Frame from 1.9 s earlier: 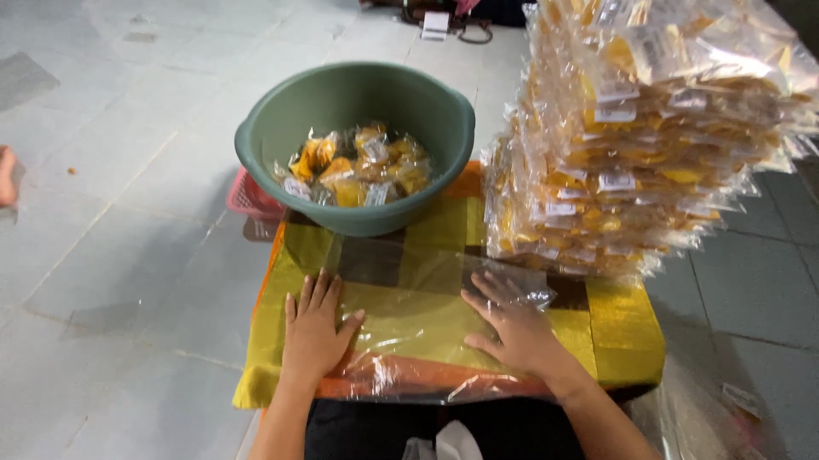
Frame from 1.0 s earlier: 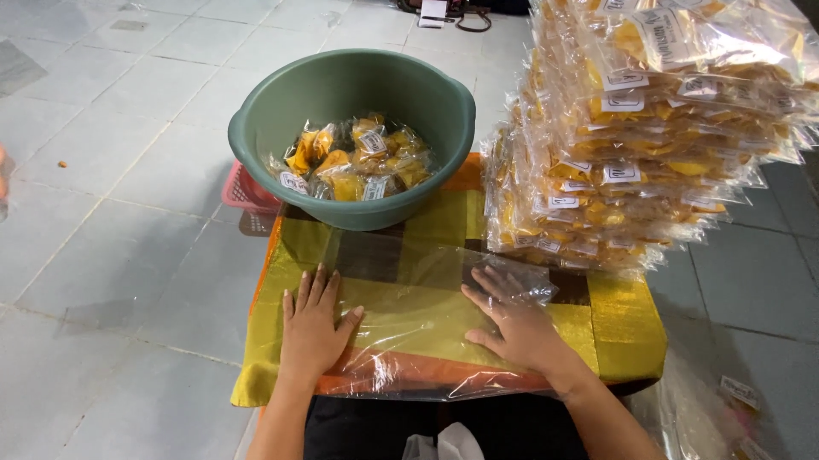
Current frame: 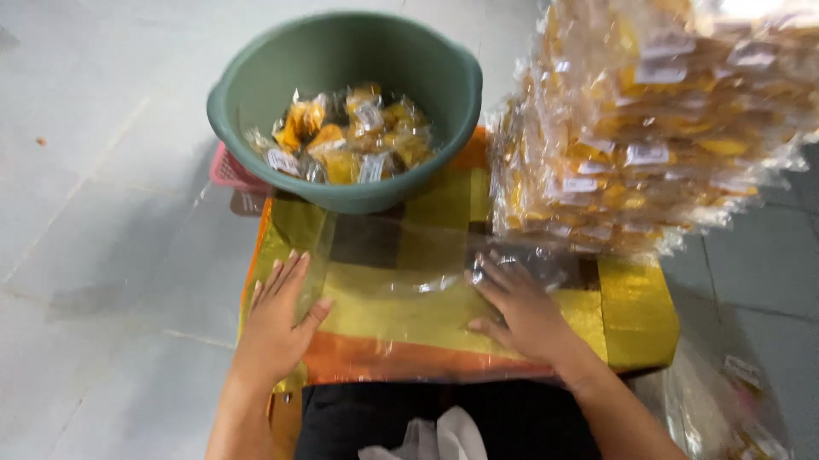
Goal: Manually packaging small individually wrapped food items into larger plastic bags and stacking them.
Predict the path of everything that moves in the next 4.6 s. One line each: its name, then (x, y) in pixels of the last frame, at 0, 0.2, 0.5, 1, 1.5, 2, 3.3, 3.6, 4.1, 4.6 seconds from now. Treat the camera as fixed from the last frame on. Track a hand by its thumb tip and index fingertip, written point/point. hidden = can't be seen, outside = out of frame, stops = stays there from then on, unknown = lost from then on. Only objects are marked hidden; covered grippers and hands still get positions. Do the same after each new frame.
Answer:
large clear plastic bag: (425, 304) (420, 297) (417, 304) (419, 314) (420, 326) (419, 324) (414, 343) (414, 350) (419, 355) (430, 353)
left hand: (330, 303)/(309, 258) (372, 317)/(355, 261) (414, 303)/(395, 249) (416, 329)/(383, 261) (416, 334)/(397, 277) (453, 323)/(447, 254) (472, 359)/(462, 280) (480, 376)/(480, 298) (498, 380)/(484, 307) (329, 335)/(287, 301)
right hand: (469, 324)/(474, 277) (470, 324)/(468, 271) (469, 327)/(466, 275) (467, 333)/(464, 275) (468, 352)/(463, 296) (467, 336)/(466, 280) (545, 369)/(533, 341) (545, 372)/(536, 340) (506, 404)/(503, 349) (536, 347)/(554, 313)

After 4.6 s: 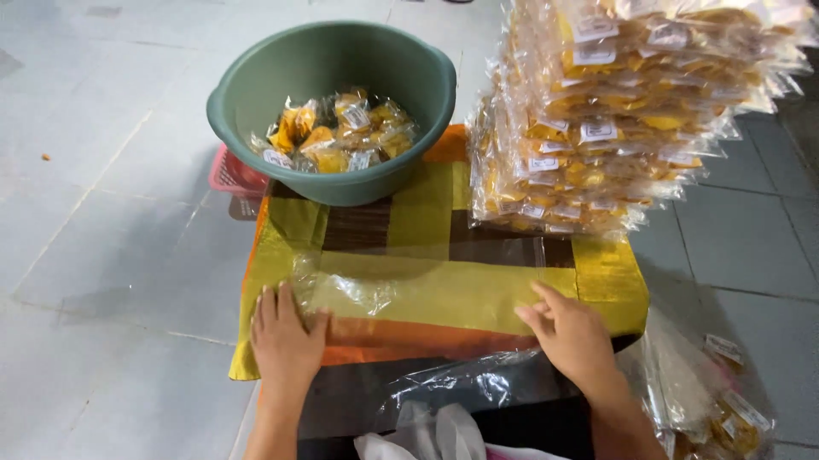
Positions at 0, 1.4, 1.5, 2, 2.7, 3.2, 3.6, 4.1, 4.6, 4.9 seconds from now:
large clear plastic bag: (422, 326) (409, 302) (409, 303) (401, 300) (387, 299) (389, 298) (384, 301) (388, 299) (375, 289) (372, 292)
left hand: (327, 314)/(287, 284) (277, 333)/(280, 329) (254, 331)/(262, 317) (435, 311)/(402, 263) (438, 331)/(437, 283) (444, 339)/(429, 288) (432, 338)/(412, 277) (482, 293)/(446, 238) (486, 293)/(478, 249) (477, 293)/(461, 241)
right hand: (519, 314)/(536, 284) (539, 325)/(540, 320) (534, 326)/(533, 324) (525, 328)/(519, 319) (442, 323)/(434, 272) (500, 333)/(506, 276) (492, 344)/(487, 337) (495, 363)/(481, 359) (480, 262)/(460, 241) (479, 266)/(478, 257)

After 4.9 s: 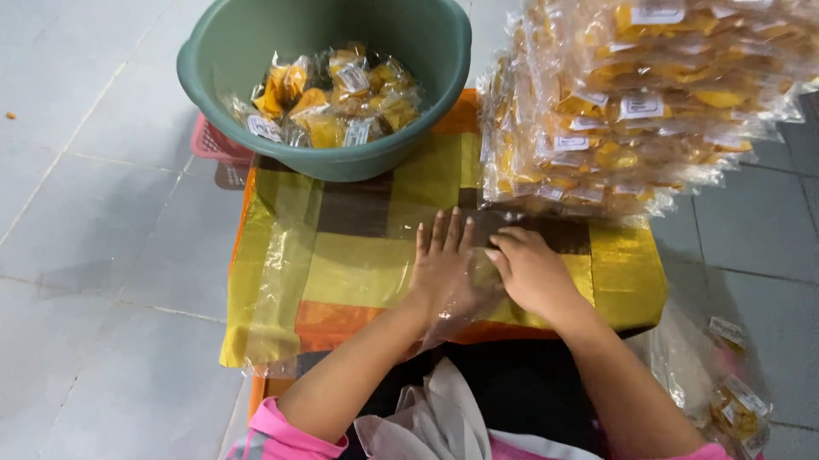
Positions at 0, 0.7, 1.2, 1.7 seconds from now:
large clear plastic bag: (374, 275) (371, 274) (345, 267) (355, 265)
left hand: (485, 280)/(471, 223) (431, 268)/(404, 213) (477, 233)/(481, 200) (478, 238)/(483, 203)
right hand: (491, 253)/(490, 243) (490, 282)/(484, 245) (476, 250)/(473, 229) (348, 70)/(346, 53)

